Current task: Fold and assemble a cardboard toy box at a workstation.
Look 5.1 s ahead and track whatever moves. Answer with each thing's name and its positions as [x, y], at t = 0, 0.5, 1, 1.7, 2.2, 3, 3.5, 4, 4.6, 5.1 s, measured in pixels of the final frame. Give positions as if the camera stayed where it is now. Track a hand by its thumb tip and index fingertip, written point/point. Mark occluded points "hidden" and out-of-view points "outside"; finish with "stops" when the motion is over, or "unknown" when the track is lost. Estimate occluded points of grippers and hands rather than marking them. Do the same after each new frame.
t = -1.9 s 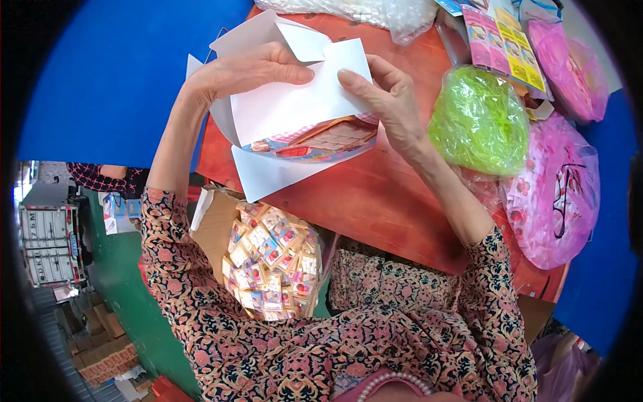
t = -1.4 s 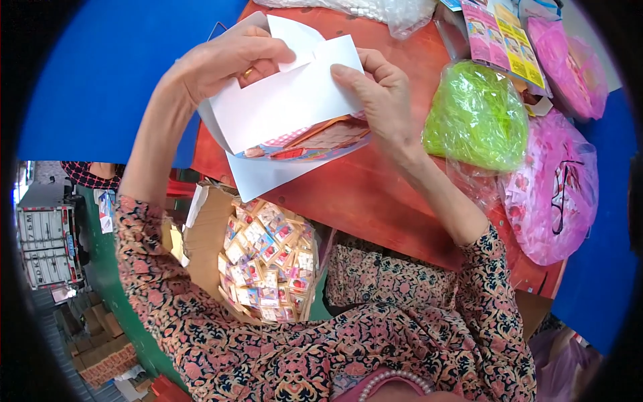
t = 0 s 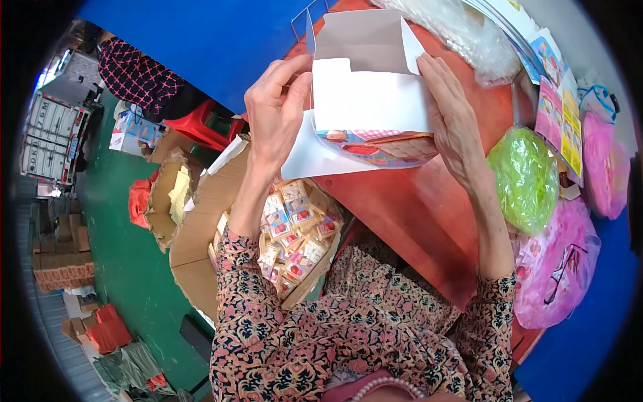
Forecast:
white cardboard toy box with colorful printed sides: [368, 94] [367, 90] [372, 87] [387, 87] [381, 87] [375, 94] [405, 81] [416, 79] [409, 84] [383, 101]
left hand: [303, 75]/[304, 58] [303, 54]/[300, 33] [295, 66]/[301, 36] [346, 85]/[353, 59] [330, 83]/[345, 65] [340, 93]/[338, 61] [395, 88]/[383, 51] [435, 85]/[422, 32] [425, 98]/[421, 59] [406, 124]/[400, 77]
right hand: [428, 97]/[420, 61] [394, 94]/[388, 63] [394, 59]/[402, 52] [375, 14]/[372, 13] [425, 69]/[419, 34] [402, 80]/[412, 46] [436, 75]/[441, 34] [445, 74]/[440, 44] [450, 85]/[447, 58] [422, 66]/[427, 34]

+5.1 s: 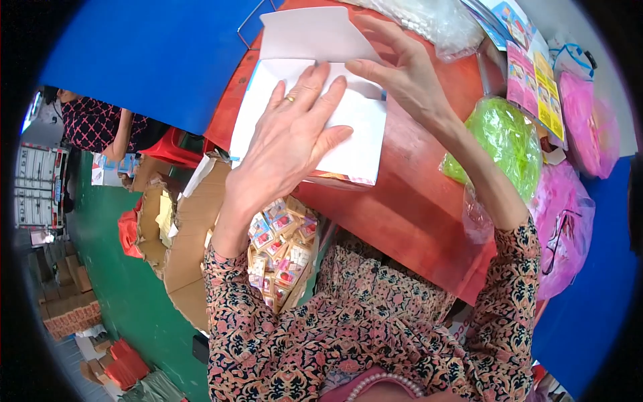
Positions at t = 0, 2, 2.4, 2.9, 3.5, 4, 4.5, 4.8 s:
white cardboard toy box with colorful printed sides: [315, 109] [302, 145] [287, 151] [307, 152] [341, 157] [340, 165] [338, 155] [342, 157]
left hand: [343, 129]/[331, 79] [314, 168]/[306, 164] [304, 171]/[293, 170] [299, 188]/[289, 161] [312, 196]/[310, 157] [310, 199]/[310, 162] [313, 197]/[307, 162] [312, 193]/[308, 159]
right hand: [353, 61]/[356, 24] [300, 139]/[300, 73] [271, 93]/[265, 41] [296, 126]/[303, 80] [372, 94]/[386, 94] [354, 121]/[381, 123] [354, 132]/[369, 108] [366, 115]/[366, 109]

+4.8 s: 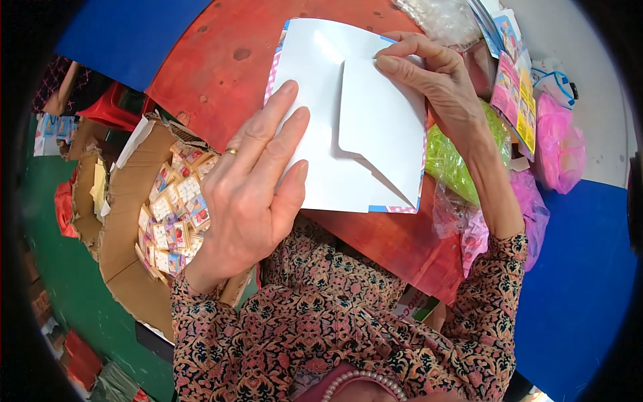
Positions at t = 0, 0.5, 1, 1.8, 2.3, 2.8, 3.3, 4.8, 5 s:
white cardboard toy box with colorful printed sides: [344, 116] [348, 123] [345, 114] [336, 140] [341, 138] [341, 132] [339, 131] [342, 115] [341, 112]
left hand: [296, 162]/[300, 110] [313, 82]/[326, 56] [370, 19]/[361, 24] [366, 51]/[363, 23] [345, 190]/[337, 150] [348, 187]/[345, 147] [339, 179]/[339, 151] [334, 173]/[345, 139] [335, 172]/[348, 133]
right hand: [380, 70]/[380, 64] [384, 77]/[380, 64] [386, 71]/[383, 56] [361, 163]/[364, 89] [364, 170]/[384, 105] [366, 156]/[386, 102] [356, 158]/[371, 108] [368, 152]/[367, 137] [372, 146]/[370, 132]

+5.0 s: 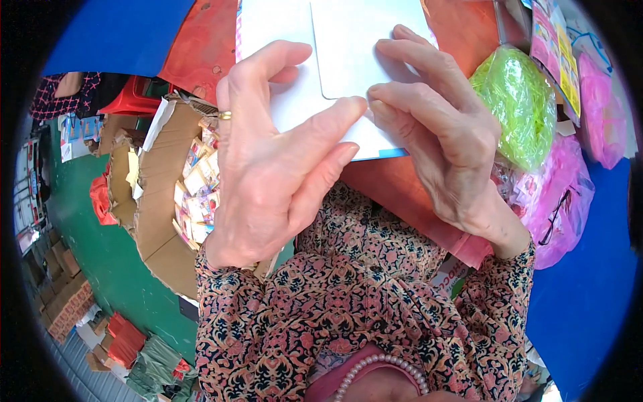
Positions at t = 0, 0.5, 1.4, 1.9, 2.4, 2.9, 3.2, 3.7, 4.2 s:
white cardboard toy box with colorful printed sides: [337, 70] [346, 52] [378, 46] [408, 60] [383, 63] [400, 62] [395, 63] [388, 70] [371, 81]
left hand: [337, 146]/[347, 95] [313, 64]/[317, 13] outside outside outside outside outside outside outside
right hand: [385, 109]/[378, 91] [395, 108]/[399, 93] [427, 128]/[434, 87] [457, 95]/[474, 38] [436, 67]/[450, 38] [505, 38]/[498, 22] [490, 46]/[487, 19] [440, 73]/[467, 6] [410, 89]/[445, 9]

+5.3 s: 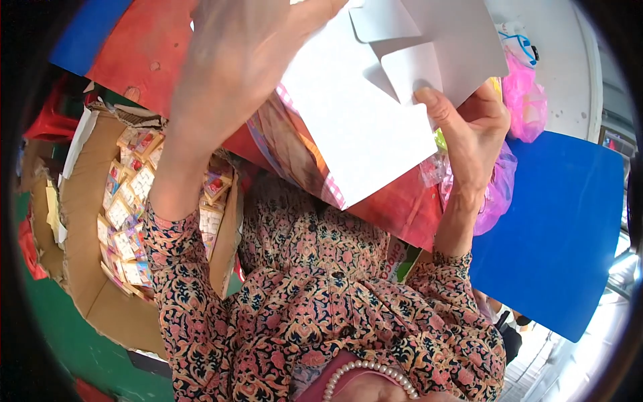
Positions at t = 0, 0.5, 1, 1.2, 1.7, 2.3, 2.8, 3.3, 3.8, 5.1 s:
white cardboard toy box with colorful printed sides: [367, 92] [375, 87] [362, 79] [361, 70] [366, 65] [395, 60] [406, 64] [410, 46] [381, 58] [335, 90]
left hand: outside outside outside outside outside outside outside [380, 188]/[375, 24] [295, 151]/[348, 29] [322, 119]/[296, 75]
right hand: [417, 91]/[431, 68] [417, 100]/[425, 79] [402, 42]/outside [411, 41]/outside [408, 66]/outside [507, 30]/outside [446, 16]/outside [470, 145]/[498, 110] [498, 57]/[465, 37] [426, 43]/[434, 71]

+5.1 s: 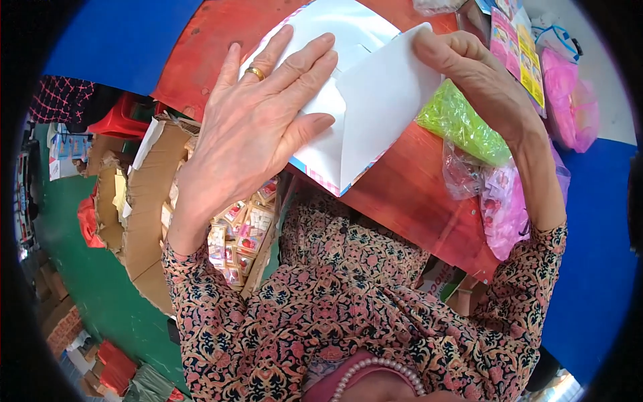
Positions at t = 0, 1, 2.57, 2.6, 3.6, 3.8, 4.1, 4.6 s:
white cardboard toy box with colorful printed sides: [340, 92] [345, 103] [351, 111] [350, 111] [356, 123] [356, 119] [362, 112] [384, 115]
left hand: [326, 117]/[308, 81] [331, 97]/[317, 64] [306, 128]/[326, 99] [304, 131]/[324, 101] [312, 110]/[316, 106] [315, 108]/[318, 99] [321, 117]/[329, 93] [343, 124]/[353, 97]
right hand: [417, 44]/[432, 69] [384, 72]/[412, 79] [396, 110]/[401, 56] [396, 125]/[398, 58] [422, 192]/[402, 102] [418, 189]/[402, 100] [413, 185]/[401, 93] [411, 161]/[422, 90]

